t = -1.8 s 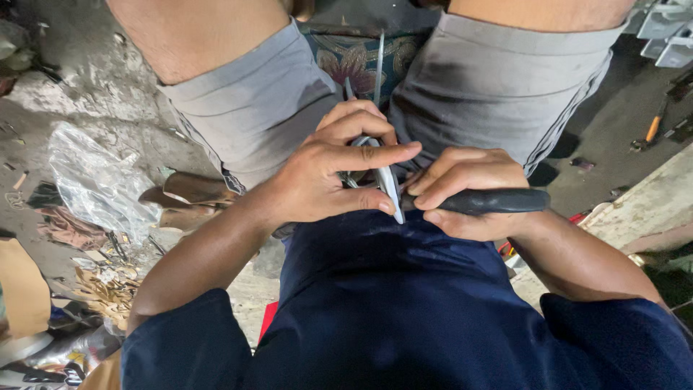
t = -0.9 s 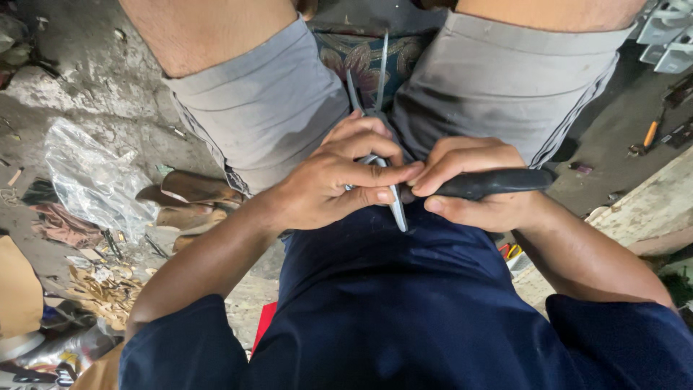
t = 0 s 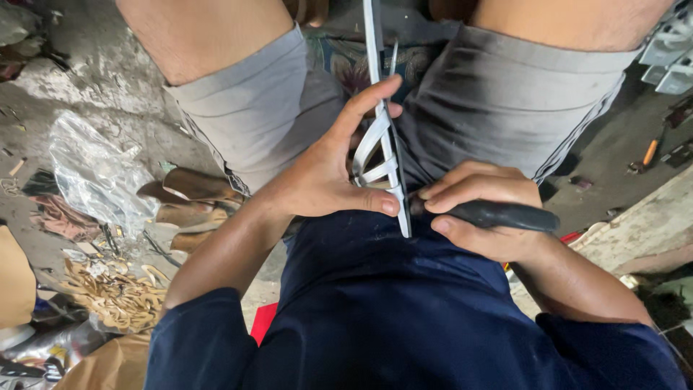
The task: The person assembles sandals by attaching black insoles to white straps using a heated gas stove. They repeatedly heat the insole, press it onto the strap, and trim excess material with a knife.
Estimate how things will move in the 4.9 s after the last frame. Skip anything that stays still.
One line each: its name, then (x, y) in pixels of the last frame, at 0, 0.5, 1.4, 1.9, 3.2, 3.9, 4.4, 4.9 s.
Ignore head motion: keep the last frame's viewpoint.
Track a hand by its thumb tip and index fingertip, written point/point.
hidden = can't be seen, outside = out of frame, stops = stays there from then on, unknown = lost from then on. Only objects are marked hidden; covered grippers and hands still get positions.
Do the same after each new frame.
black-handled hammer: (487, 214) (485, 213) (488, 199) (494, 210) (503, 195) (484, 192) (473, 190) (473, 190)
white strappy sandal: (381, 119) (380, 123) (385, 124) (387, 124) (398, 154) (378, 114) (662, 13) (634, 15)
left hand: (391, 217)/(387, 86) (395, 234)/(391, 95) (401, 223)/(401, 135) (400, 222)/(405, 133) (394, 215)/(403, 113) (382, 129)/(368, 71) (425, 120)/outside (260, 79)/outside
right hand: (435, 222)/(436, 205) (431, 225)/(427, 211) (435, 222)/(429, 211) (431, 226)/(430, 210) (444, 217)/(442, 203) (484, 212)/(461, 165) (569, 170)/(614, 154) (587, 42)/(610, 39)

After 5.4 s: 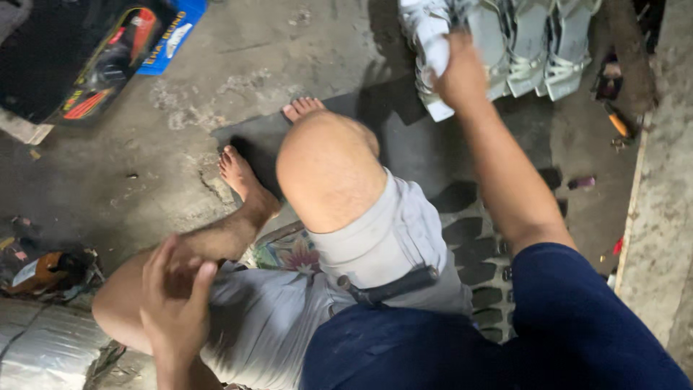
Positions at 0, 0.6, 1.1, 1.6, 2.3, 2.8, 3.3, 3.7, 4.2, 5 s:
white strappy sandal: (433, 38) outside stops
black rubber sole: hidden hidden (69, 77) (65, 74) outside outside outside outside outside outside
black rubber sole: hidden hidden hidden hidden outside (25, 191) outside outside outside outside
left hand: (211, 264)/(175, 234) (22, 116)/outside (106, 123)/(17, 73) (100, 117)/outside outside outside outside (20, 1)/outside (93, 36)/(99, 34) outside
right hand: (427, 68)/(443, 27) (254, 7)/outside (122, 78)/(53, 39) (120, 87)/(53, 39) (54, 134)/(11, 86) (63, 133)/(52, 109) outside outside outside outside

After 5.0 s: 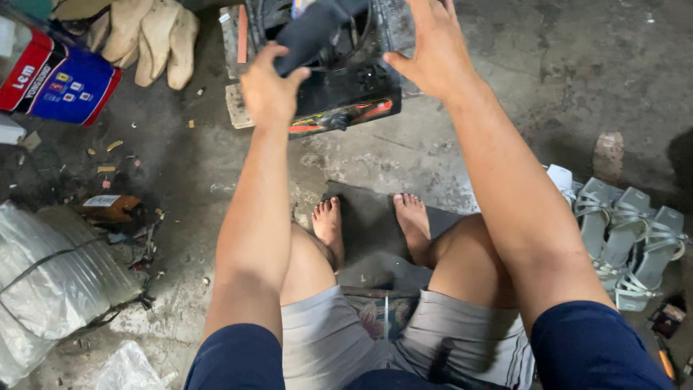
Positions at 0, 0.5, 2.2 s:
black rubber sole: (314, 30) (300, 28) hidden
left hand: (307, 76)/(283, 53) (301, 71)/(274, 49) outside/(552, 328)
right hand: (389, 60)/outside (590, 90)/(638, 66) (536, 318)/(539, 315)

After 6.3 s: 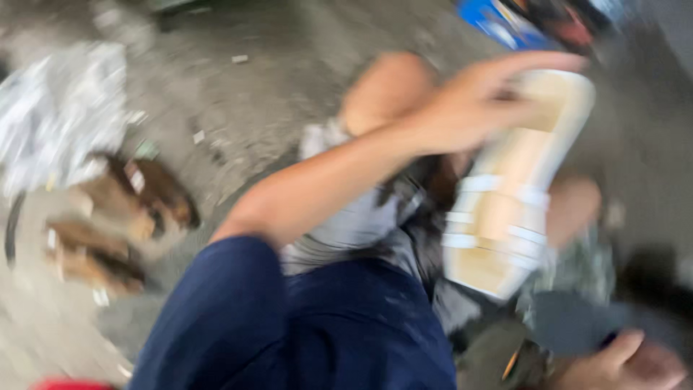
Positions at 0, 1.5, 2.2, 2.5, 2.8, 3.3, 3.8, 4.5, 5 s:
black rubber sole: (596, 323) (515, 257) (503, 230) (550, 251) (542, 246) (557, 258) (529, 244) (518, 204) (522, 192)
white strappy sandal: (514, 184) (522, 198) (528, 213) (552, 220) (540, 212) (556, 228) (554, 217) (497, 222) (456, 159)
left hand: (545, 113)/(574, 65) (516, 219)/(548, 183) (481, 156)/(497, 114) (441, 242)/(471, 199) (491, 257)/(472, 247) (547, 262)/(575, 194) (537, 218)/(553, 198) (467, 156)/(473, 127) (516, 234)/(532, 226)
right hand: (649, 351)/(666, 353) (514, 246)/(544, 223) (518, 300)/(526, 277) (609, 269)/(629, 277) (599, 246)/(627, 262) (595, 263)/(601, 257) (556, 246)/(586, 234) (525, 249)/(549, 237) (514, 233)/(534, 233)

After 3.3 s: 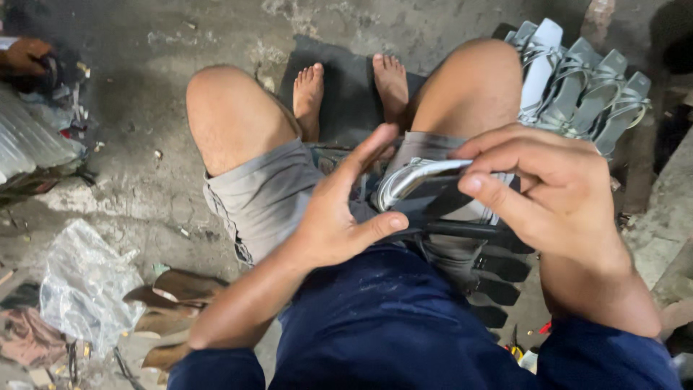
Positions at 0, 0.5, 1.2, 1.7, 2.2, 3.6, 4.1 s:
black rubber sole: (439, 197) (408, 202) (391, 170) (393, 155) (402, 156) (437, 165) (615, 194)
white strappy sandal: (417, 173) (409, 166) (386, 197) (311, 177) (445, 184) (434, 179) (581, 272)
left hand: (405, 219)/(389, 144) (387, 182)/(387, 156) (308, 173)/(293, 149) (414, 193)/(420, 176) (439, 189)/(442, 176) (423, 180)/(421, 168) (560, 276)/(565, 227)
right hand: (469, 178)/(471, 168) (439, 184)/(454, 155) (442, 194)/(447, 172) (423, 188)/(433, 178) (447, 192)/(454, 175) (489, 191)/(473, 177) (635, 305)/(632, 263)

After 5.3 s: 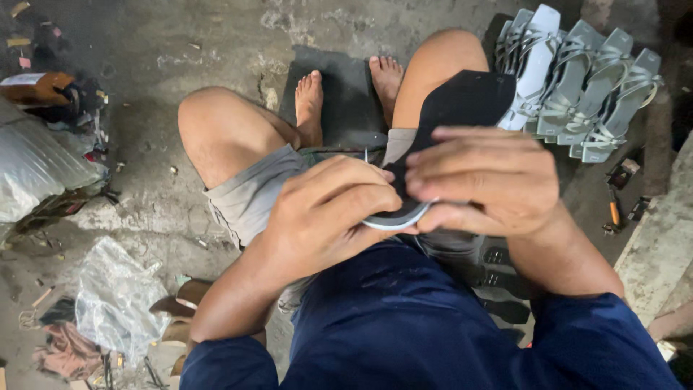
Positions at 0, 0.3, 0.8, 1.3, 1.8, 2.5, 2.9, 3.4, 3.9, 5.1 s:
black-handled hammer: (433, 221) (433, 221) (433, 221) (433, 221) (433, 221) (421, 220) (415, 220) (401, 217) (395, 216) (386, 187)
black rubber sole: (444, 125) (422, 120) (406, 132) hidden hidden (368, 163) (343, 208) (340, 206) stops
white strappy sandal: (395, 222) (386, 198) (392, 177) (381, 91) (377, 164) (356, 172) (331, 208) stops
left hand: (413, 222)/(393, 196) (404, 203)/(394, 171) (389, 193)/(375, 172) (342, 165)/(335, 148) (348, 164)/(353, 140) (357, 174)/(302, 92) (338, 216)/(308, 135) (344, 240)/(315, 148) (343, 240)/(317, 156) (323, 224)/(302, 129)
right hand: (419, 220)/(418, 181) (402, 188)/(410, 165) (415, 167)/(417, 143) (438, 162)/(453, 140) (417, 183)/(428, 167) (392, 214)/(389, 184) (423, 227)/(400, 193) (382, 240)/(375, 229) (374, 241)/(367, 228) (363, 206)/(359, 195)

